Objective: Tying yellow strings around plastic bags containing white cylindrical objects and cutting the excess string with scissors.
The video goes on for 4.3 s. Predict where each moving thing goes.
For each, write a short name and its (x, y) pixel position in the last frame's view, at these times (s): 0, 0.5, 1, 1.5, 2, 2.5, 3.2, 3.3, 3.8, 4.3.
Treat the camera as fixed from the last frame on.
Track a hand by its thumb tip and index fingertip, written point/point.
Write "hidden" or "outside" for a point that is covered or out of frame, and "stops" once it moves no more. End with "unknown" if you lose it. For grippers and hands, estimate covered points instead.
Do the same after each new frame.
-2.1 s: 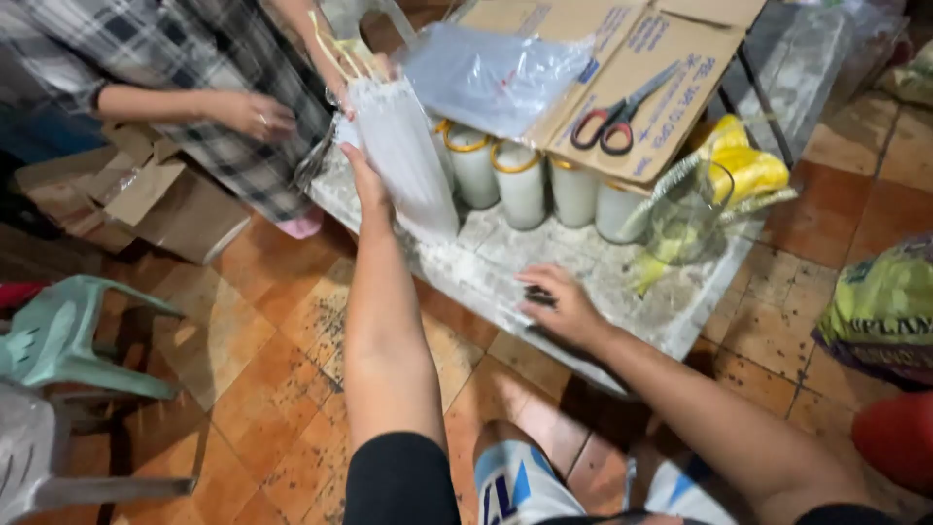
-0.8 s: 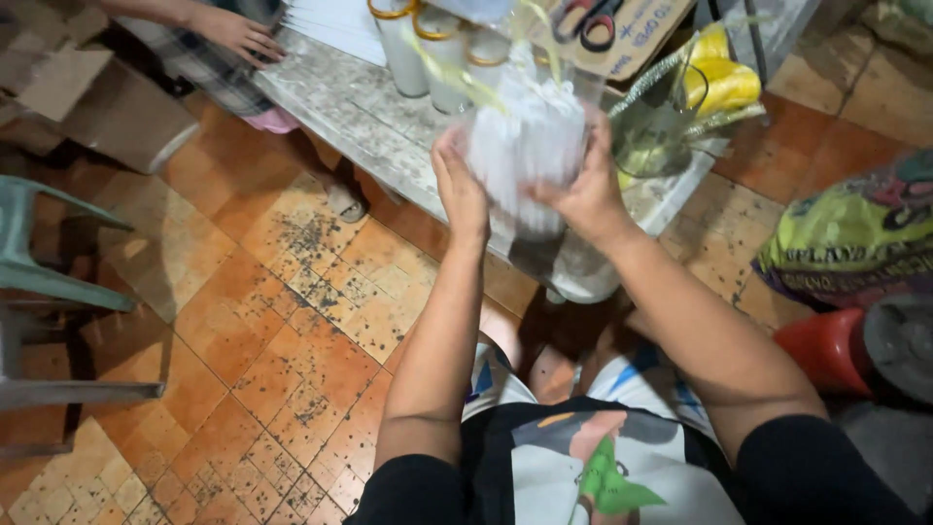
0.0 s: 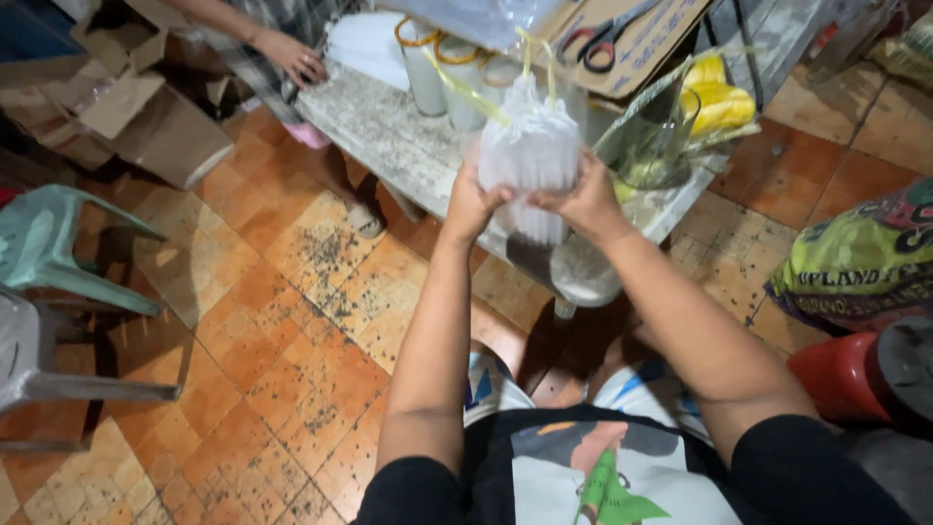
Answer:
bagged bundle of white candles with yellow string: (531, 160) (579, 136) (660, 132) (643, 164) (689, 153) (619, 177) (565, 219) (552, 206) (526, 215) (598, 182)
left hand: (520, 193)/(493, 130) (348, 200)/(379, 150) (446, 197)/(485, 162) (451, 236)/(517, 163) (503, 205)/(513, 172) (580, 267)/(526, 200) (587, 259)/(525, 187) (588, 258)/(511, 197) (551, 256)/(493, 216) (570, 217)/(585, 157)
right hand: (510, 206)/(543, 148) (558, 126)/(611, 97) (646, 208)/(663, 180) (653, 271)/(664, 170) (626, 250)/(743, 167) (591, 225)/(652, 168) (610, 263)/(610, 194) (616, 260)/(607, 193) (576, 261)/(592, 155) (575, 231)/(628, 175)

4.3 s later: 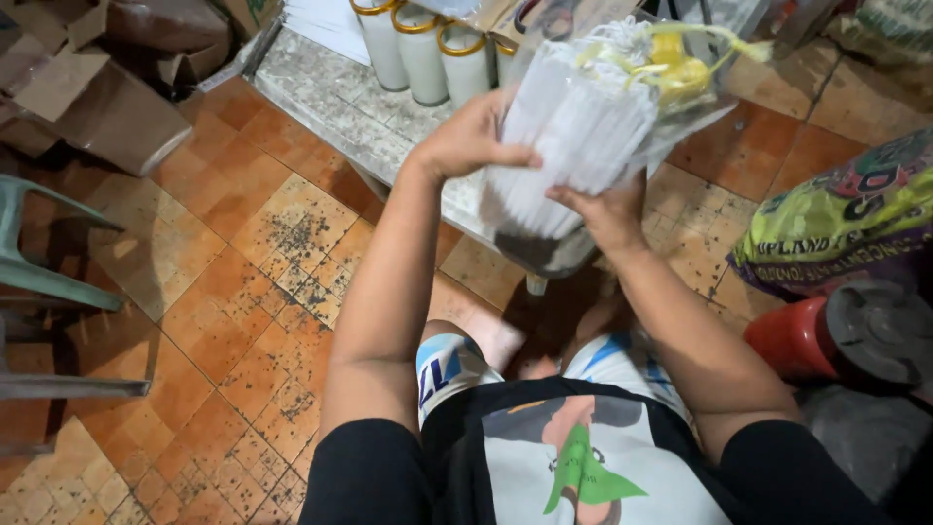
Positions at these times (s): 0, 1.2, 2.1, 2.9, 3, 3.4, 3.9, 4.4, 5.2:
bagged bundle of white candles with yellow string: (571, 134) (542, 148) (542, 143) (534, 151) (534, 147) (536, 146) (541, 158) (548, 168) (541, 164)
left hand: (544, 169)/(558, 105) (547, 40)/(548, 46) outside unknown
right hand: (549, 188)/(603, 128) (531, 165)/(580, 67) (590, 62)/(583, 57) (559, 15)/(569, 19) outside/(559, 7) (562, 29)/(544, 22) (518, 31)/(547, 37) (507, 56)/(527, 55) (501, 101)/(508, 84)

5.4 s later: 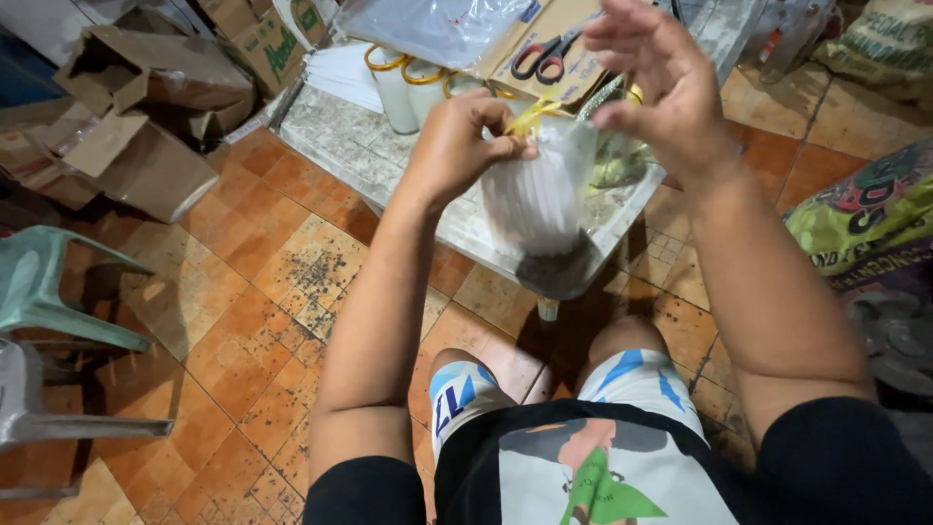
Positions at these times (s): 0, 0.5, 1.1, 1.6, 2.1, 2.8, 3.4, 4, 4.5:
left hand: (540, 154)/(514, 149) (546, 152)/(515, 149) (534, 133)/(529, 137) (455, 129)/(420, 54) (503, 113)/(502, 115) (449, 83)/(455, 76) (512, 156)/(497, 136) (509, 162)/(493, 144) (515, 155)/(500, 149)
right hand: (567, 124)/(588, 40) (590, 119)/(579, 128) (512, 151)/(518, 138) (514, 139)/(517, 128) (509, 144)/(515, 126) (520, 140)/(523, 116) (519, 150)/(521, 129) (525, 162)/(531, 104) (516, 163)/(523, 86)

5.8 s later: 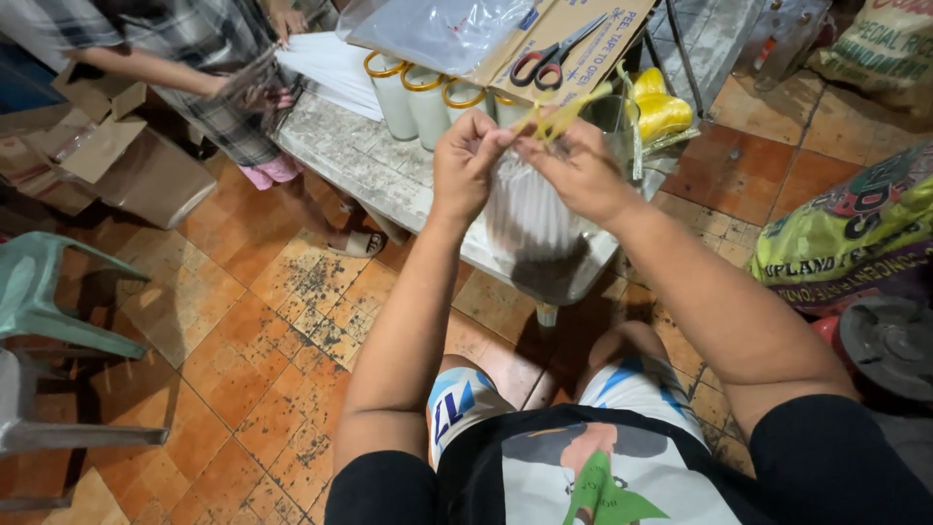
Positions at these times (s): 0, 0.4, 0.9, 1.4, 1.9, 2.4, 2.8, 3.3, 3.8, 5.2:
bagged bundle of white candles with yellow string: (531, 198) (529, 204) (536, 203) (531, 206) (531, 212) (516, 209) (517, 211) (518, 211) (516, 213) (522, 230)
left hand: (509, 130)/(491, 146) (564, 181)/(547, 109) (552, 155)/(546, 148) (557, 161)/(553, 142) (552, 150)/(549, 159) (494, 142)/(480, 69) (486, 164)/(473, 158) (477, 160)/(477, 159) (486, 151)/(482, 152) (538, 200)/(538, 196)
right hand: (519, 146)/(510, 142) (531, 127)/(519, 130) (567, 158)/(566, 135) (537, 132)/(537, 125) (507, 199)/(502, 104) (490, 167)/(497, 162) (493, 171)/(496, 148) (471, 181)/(482, 136) (480, 182)/(492, 164) (464, 189)/(465, 163)

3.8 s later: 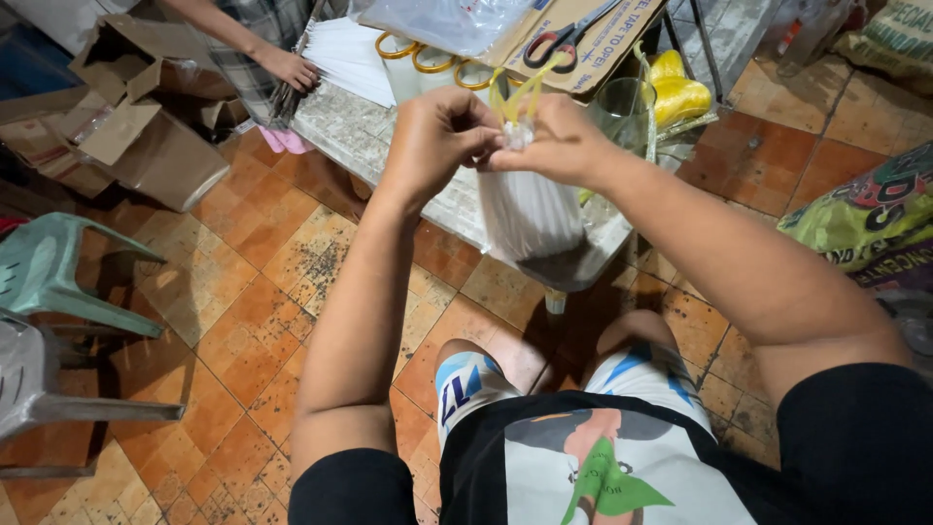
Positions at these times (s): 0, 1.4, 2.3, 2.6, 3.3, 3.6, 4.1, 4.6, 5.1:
bagged bundle of white candles with yellow string: (528, 197) (534, 214) (536, 223) (534, 221) (526, 211) stops
left hand: (499, 133)/(495, 134) (551, 184)/(550, 180) (553, 143)/(543, 128) (548, 167)/(587, 110) (532, 128)/(506, 122) (507, 108)/(497, 109) (489, 117)/(481, 76) (485, 128)/(490, 94) (459, 119)/(454, 94)
right hand: (492, 165)/(504, 147) (476, 171)/(477, 145) (513, 210)/(498, 193) (507, 202)/(493, 197) (486, 169)/(497, 167) (487, 175)/(489, 172) (482, 176)/(487, 174) (486, 177)/(491, 177) (485, 188)/(484, 178)

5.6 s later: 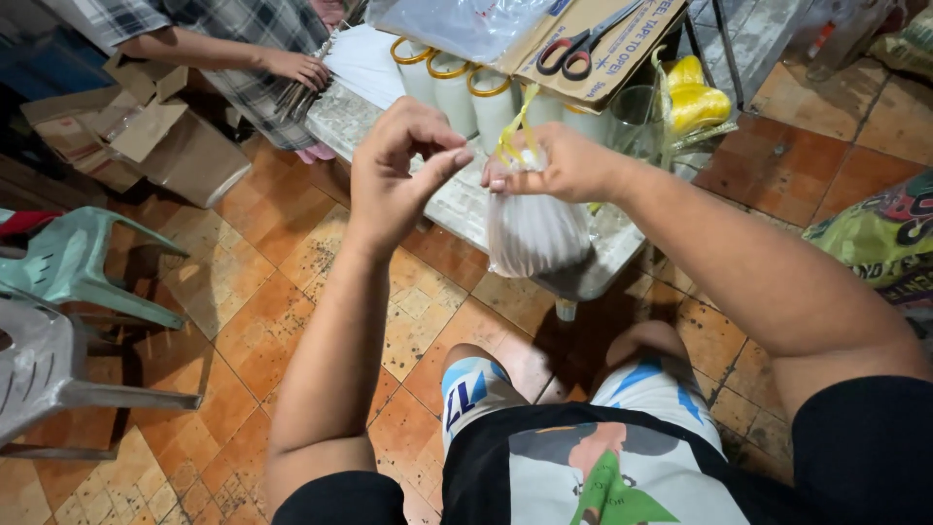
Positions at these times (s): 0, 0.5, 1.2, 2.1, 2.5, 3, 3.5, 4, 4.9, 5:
bagged bundle of white candles with yellow string: (535, 216) (539, 221) (538, 213) (549, 199) (564, 206) (563, 215) (560, 210) (563, 199) (567, 260) (565, 273)
left hand: (474, 149)/(461, 133) (515, 190)/(508, 196) (572, 73)/(567, 111) (662, 40)/(612, 74) (562, 168)/(534, 171) (608, 115)/(574, 111) (603, 38)/(573, 88) (566, 40)/(571, 73) (564, 171)/(564, 169) (575, 191)/(576, 189)
right hand: (488, 192)/(491, 181) (507, 198)/(506, 187) (487, 159)/(487, 152) (542, 132)/(547, 98) (546, 168)/(541, 167) (528, 171)/(523, 139) (522, 177)/(519, 167) (531, 164)/(521, 156) (530, 333)/(504, 318) (529, 356)/(499, 341)

